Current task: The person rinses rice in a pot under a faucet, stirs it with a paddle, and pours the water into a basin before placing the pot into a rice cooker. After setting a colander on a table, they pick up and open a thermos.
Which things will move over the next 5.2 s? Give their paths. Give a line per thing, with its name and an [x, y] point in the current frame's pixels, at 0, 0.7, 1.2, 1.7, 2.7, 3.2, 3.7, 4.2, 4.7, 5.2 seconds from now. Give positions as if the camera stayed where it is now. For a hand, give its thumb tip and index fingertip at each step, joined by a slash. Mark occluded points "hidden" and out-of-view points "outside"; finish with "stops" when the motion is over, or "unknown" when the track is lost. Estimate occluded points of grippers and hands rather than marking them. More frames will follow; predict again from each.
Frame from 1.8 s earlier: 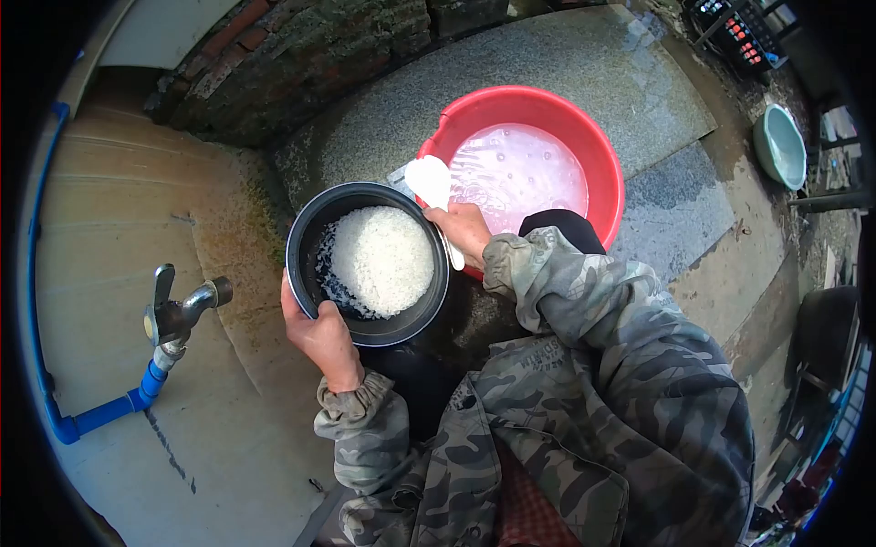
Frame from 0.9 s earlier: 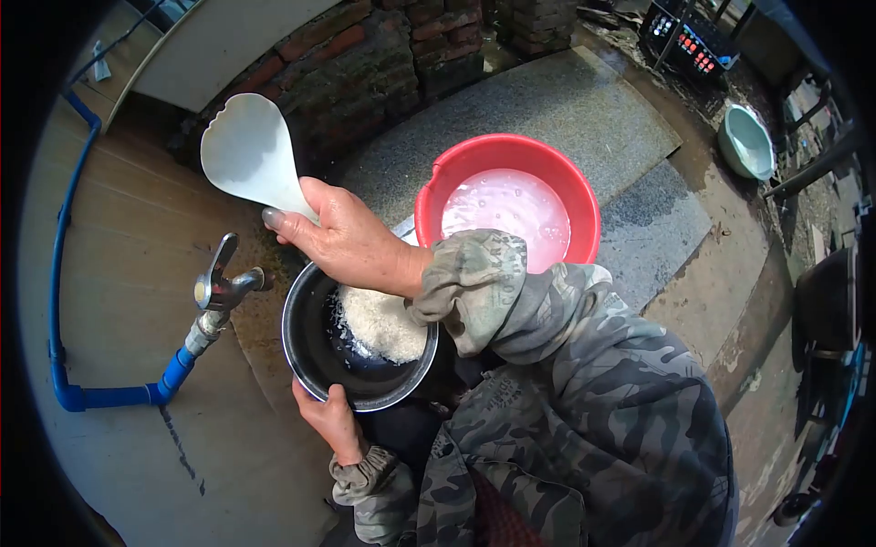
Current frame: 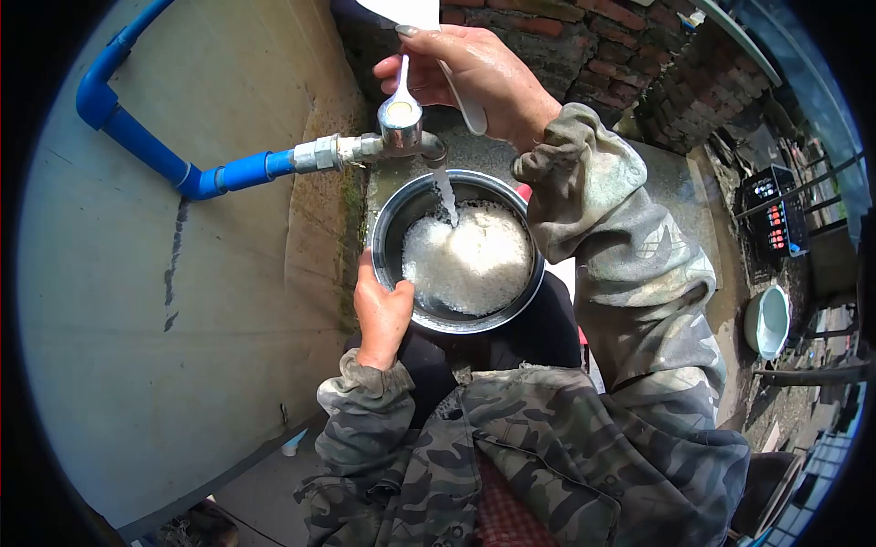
dark metal rice cooker inner pot: [457, 252] [447, 256] [432, 255] [417, 254] [408, 225] [413, 227] [470, 244] stops
white plastic rice paddle: [422, 25] [521, 188] [500, 196] [485, 193] [484, 160] [483, 166] [555, 192] [431, 28] [564, 165] [565, 193]
chrome faucet lever handle: [402, 96] [401, 95] [401, 95] [401, 95] [401, 95] [401, 95] [401, 95] [398, 102] [417, 124] [417, 124]
left hand: [399, 281]/[377, 245] [388, 280]/[372, 245] [377, 280]/[364, 245] [364, 280]/[349, 249] [354, 255]/[333, 227] [357, 252]/[341, 226] [404, 258]/[399, 228] stops
right hand: [408, 37]/[394, 56] [512, 206]/[508, 211] [492, 212]/[483, 215] [479, 212]/[471, 213] [481, 177]/[467, 174] [479, 185]/[467, 182] [544, 213]/[536, 209] [425, 52]/[400, 53] [559, 191]/[554, 191] [548, 219]/[543, 222]

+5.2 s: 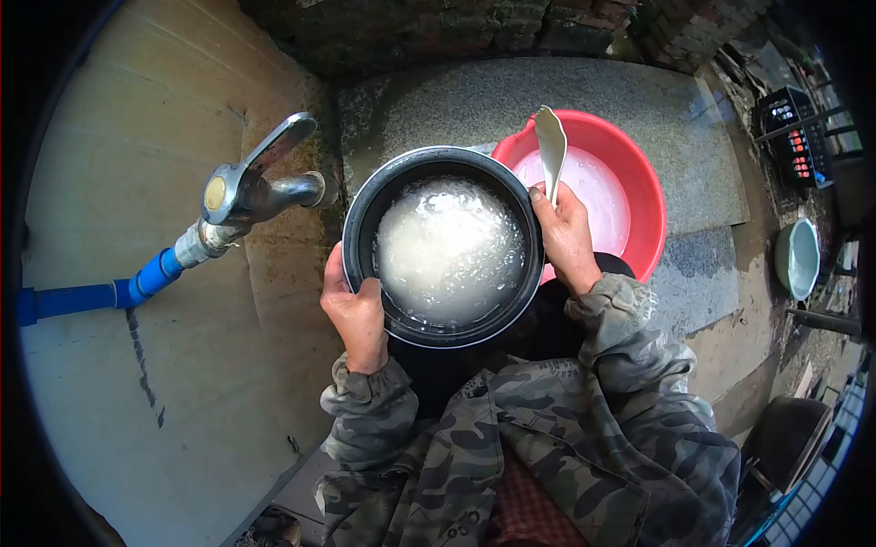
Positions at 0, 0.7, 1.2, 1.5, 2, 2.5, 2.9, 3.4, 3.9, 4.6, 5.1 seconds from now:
dark metal rice cooker inner pot: [443, 248] [511, 288] [654, 439] hidden hidden hidden hidden hidden hidden hidden outside
white plastic rice paddle: [552, 155] [618, 245] [748, 323] hidden hidden hidden hidden hidden hidden outside outside
left hand: [370, 279]/[351, 239] [419, 314]/[418, 269] [465, 540]/[490, 428] unknown
right hand: [535, 192]/[529, 196] [598, 274]/[596, 272] [739, 373]/[727, 363] unknown

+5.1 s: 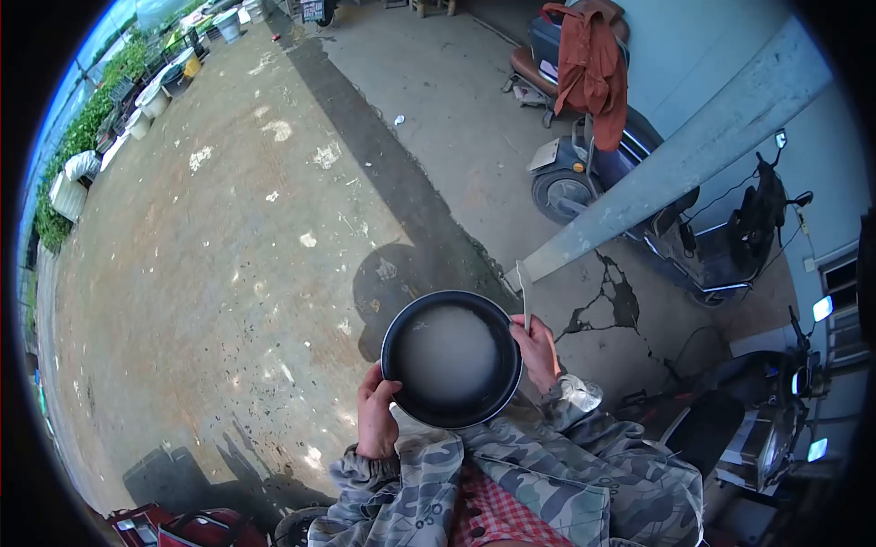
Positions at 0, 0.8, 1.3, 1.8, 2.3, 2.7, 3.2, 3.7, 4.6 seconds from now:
dark metal rice cooker inner pot: [452, 360] [430, 48] outside outside outside outside outside outside outside
white plastic rice paddle: [526, 291] [467, 39] [494, 3] outside outside outside outside outside outside
left hand: [397, 385]/[399, 361] [397, 42]/[401, 45] outside outside outside outside outside outside outside
right hand: [511, 325]/[508, 321] [463, 47]/[463, 50] [484, 7]/[483, 8] outside outside outside outside outside outside

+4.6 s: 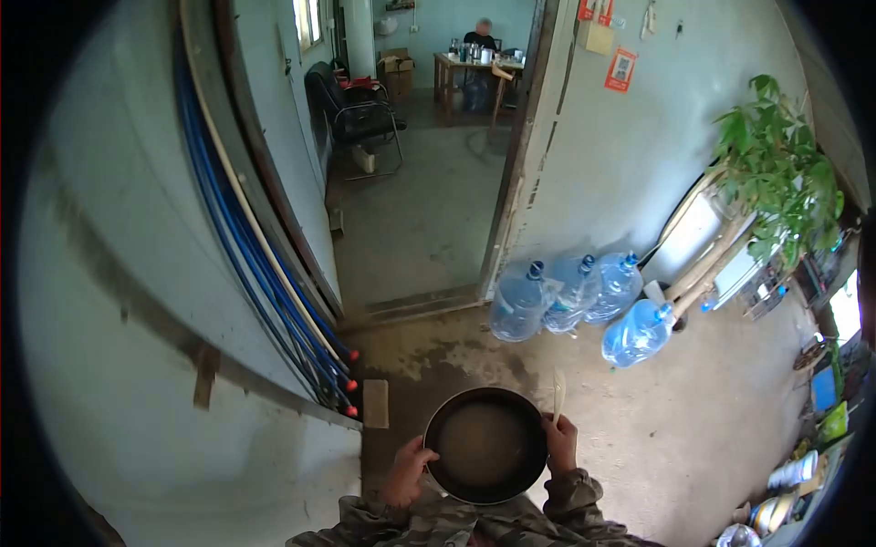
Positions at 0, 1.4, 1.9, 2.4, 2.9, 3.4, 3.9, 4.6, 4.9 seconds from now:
dark metal rice cooker inner pot: [486, 446] [442, 121] [495, 112] [543, 106] [586, 106] [630, 128] [661, 164] [664, 193] [662, 195]
white plastic rice paddle: [558, 394] [473, 125] [526, 122] [570, 124] [608, 123] [648, 148] [675, 186] [675, 213] [673, 217]
left hand: [432, 456]/[435, 446] [419, 115]/[424, 116] [473, 102]/[479, 104] [530, 94]/[535, 96] [574, 95]/[577, 99] [624, 116]/[627, 119] [657, 151]/[658, 155] [661, 182]/[661, 184] [659, 182]/[661, 186]
right hand: [545, 420]/[542, 416] [469, 129]/[469, 134] [518, 122]/[519, 127] [561, 121]/[561, 126] [601, 120]/[601, 125] [640, 145]/[641, 148] [668, 181]/[668, 186] [670, 208]/[669, 212] [668, 211]/[668, 217]

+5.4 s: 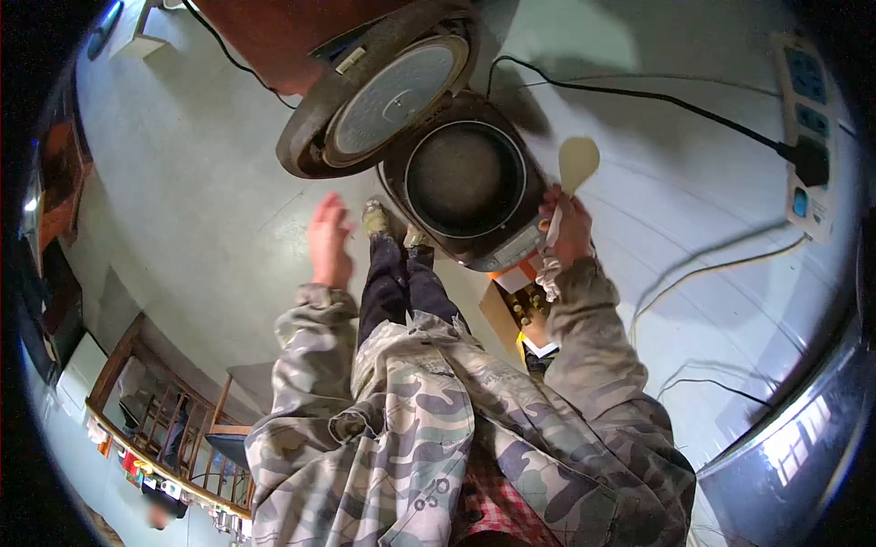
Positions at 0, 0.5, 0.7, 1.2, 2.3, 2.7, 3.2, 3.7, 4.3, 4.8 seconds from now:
white plastic rice paddle: [574, 174] [553, 238] [544, 262] [524, 312] [684, 163] [536, 247] [515, 223] [480, 242] [319, 303] [169, 241]
brown hinged rice cooker lid: [382, 93] [428, 129] [477, 181] [468, 178] [475, 192] [475, 192] [475, 192] [475, 192] [475, 192] hidden
left hand: [338, 205]/[337, 193] [326, 194]/[349, 169] [453, 293]/[455, 255] [444, 272]/[460, 247] [324, 321]/[312, 300] [308, 385]/[302, 374] [348, 436]/[347, 427] [317, 425]/[318, 414] [261, 416]/[257, 405] [195, 397]/[195, 386]
right hand: [560, 190]/[553, 186] [525, 289]/[518, 285] [533, 297]/[525, 294] [536, 278]/[532, 276] [705, 237]/[742, 207] [537, 278]/[539, 250] [521, 252]/[512, 239] [474, 272]/[487, 264] [342, 328]/[345, 325] [179, 258]/[191, 247]

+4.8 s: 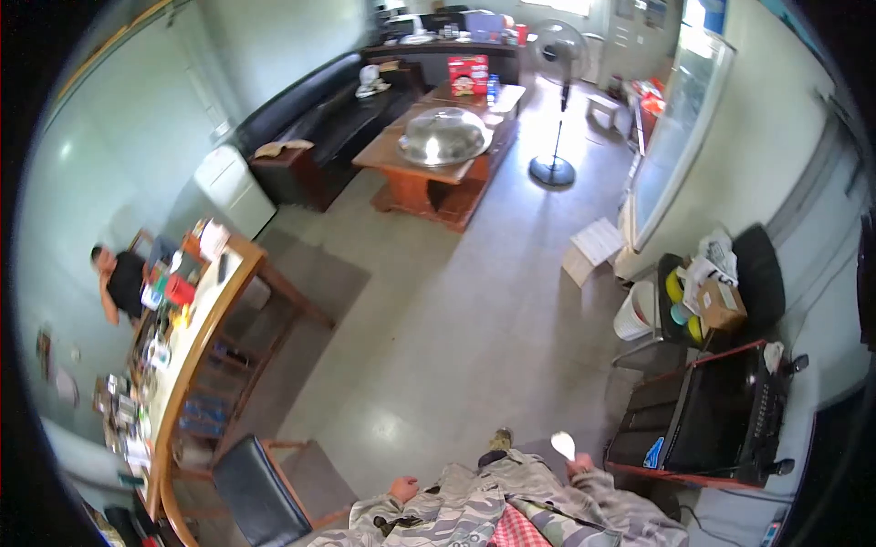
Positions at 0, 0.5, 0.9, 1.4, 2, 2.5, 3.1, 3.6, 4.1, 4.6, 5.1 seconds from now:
white plastic rice paddle: [564, 446] [530, 316] [553, 277] [539, 177] [563, 146] [544, 131] [500, 117] [513, 112] [532, 120] [496, 114] [461, 115]
steel dome-shaped colander cover: [445, 137] [445, 137] [445, 137] [445, 137] [444, 136] [443, 125] [393, 149] [411, 161] [427, 134] [422, 154] [430, 143]
left hand: [418, 489]/[415, 481] [412, 416]/[410, 416] [413, 230]/[414, 232] [453, 167]/[451, 169] [442, 121]/[432, 118] [434, 113]/[429, 113] [404, 129]/[400, 130] [404, 146]/[402, 148] [409, 121]/[409, 123] [409, 137]/[409, 140] [420, 125]/[418, 126]
right hand: [564, 460]/[569, 463] [535, 329]/[540, 332] [551, 287]/[553, 294] [542, 182]/[544, 188] [552, 147]/[555, 152] [549, 131]/[551, 134] [505, 118]/[506, 122] [517, 114]/[519, 117] [534, 123]/[535, 126] [503, 114]/[502, 118] [473, 114]/[471, 115]

